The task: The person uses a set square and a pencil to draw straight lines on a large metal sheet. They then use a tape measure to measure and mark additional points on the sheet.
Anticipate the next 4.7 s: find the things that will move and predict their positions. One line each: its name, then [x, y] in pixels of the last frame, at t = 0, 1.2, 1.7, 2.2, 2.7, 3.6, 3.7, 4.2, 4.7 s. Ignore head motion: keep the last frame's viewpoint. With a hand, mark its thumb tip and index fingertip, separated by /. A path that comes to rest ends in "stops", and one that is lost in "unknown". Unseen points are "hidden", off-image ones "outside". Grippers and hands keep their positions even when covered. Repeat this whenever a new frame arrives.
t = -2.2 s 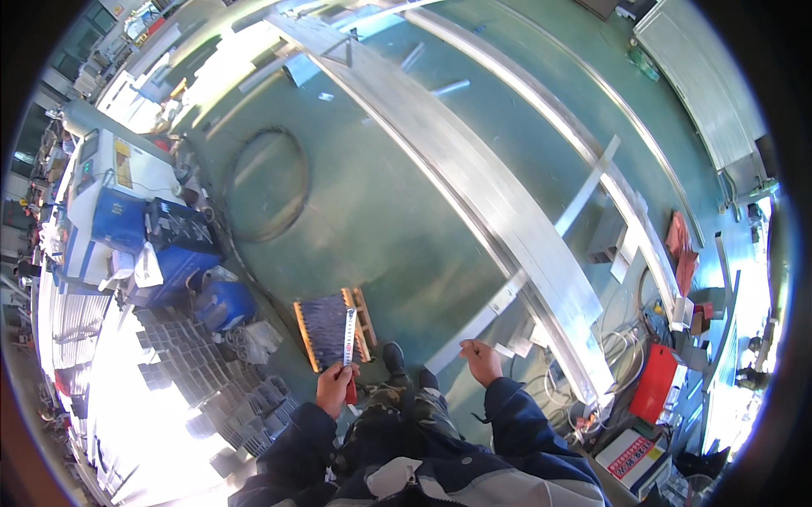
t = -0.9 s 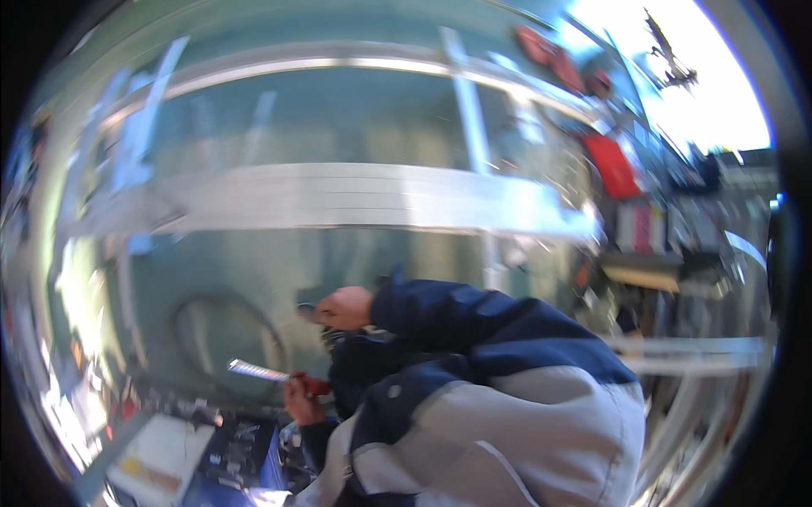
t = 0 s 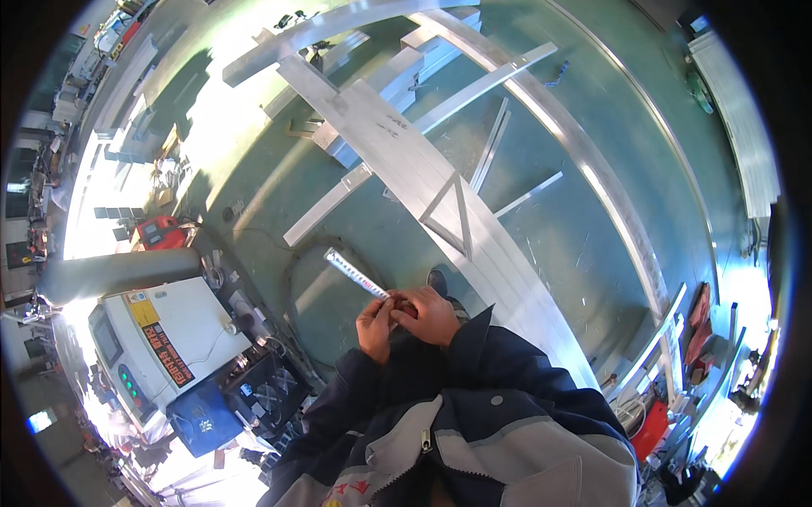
red tape measure: [391, 302] [401, 150] stops
left hand: [388, 300]/[395, 293] [376, 130]/[378, 136] [351, 99]/[352, 97] stops
right hand: [393, 315]/[398, 298] [401, 156]/[405, 156] [405, 153]/[410, 154] [404, 157]/[408, 153] stops

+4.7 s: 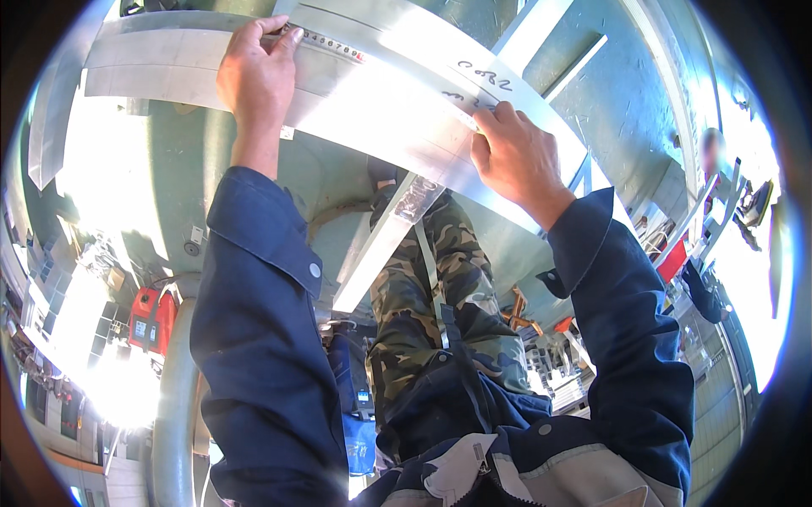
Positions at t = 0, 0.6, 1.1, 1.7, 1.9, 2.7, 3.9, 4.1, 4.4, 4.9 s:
red tape measure: [469, 122] [470, 121] [470, 120] [470, 122] [463, 115] [379, 194] [402, 148] [403, 150] [414, 153] [439, 155]
pair of long aluminium profiles with handwritten numbers: [476, 90] [476, 90] [476, 90] [476, 90] [476, 90] [476, 90] [499, 106] [480, 85] [461, 69] [381, 32]
left hand: [298, 30]/[285, 23] [298, 29]/[284, 24] [297, 31]/[283, 24] [298, 33]/[283, 24] [290, 37]/[258, 24] [358, 148]/[379, 161] [406, 141]/[408, 153] [408, 140]/[410, 152] [416, 141]/[415, 154] [434, 151]/[430, 159]
right hand: [479, 135]/[482, 123] [478, 134]/[481, 123] [481, 134]/[484, 125] [479, 135]/[481, 126] [473, 134]/[475, 126] [518, 126]/[522, 86] [520, 134]/[502, 101] [501, 119]/[485, 86] [468, 87]/[451, 60] [373, 37]/[361, 20]

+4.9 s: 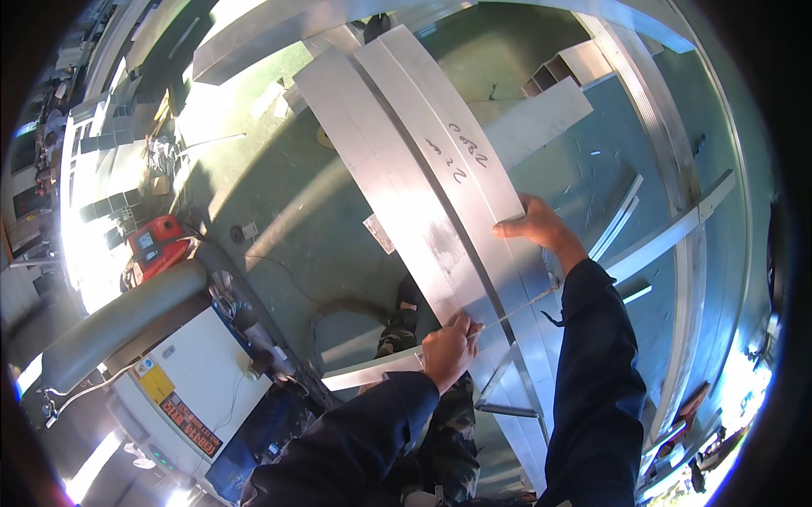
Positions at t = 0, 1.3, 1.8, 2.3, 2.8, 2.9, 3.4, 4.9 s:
red tape measure: [475, 332] [486, 338] stops
pair of long aluminium profiles with handwritten numbers: [505, 247] [490, 230] stops
left hand: [473, 328]/[467, 331] [485, 334]/[476, 342] [485, 335]/[477, 340] [486, 336]/[478, 340] [487, 335]/[479, 339] [487, 337]/[478, 339] stops
right hand: [495, 233]/[494, 207] [488, 221]/[487, 197] stops

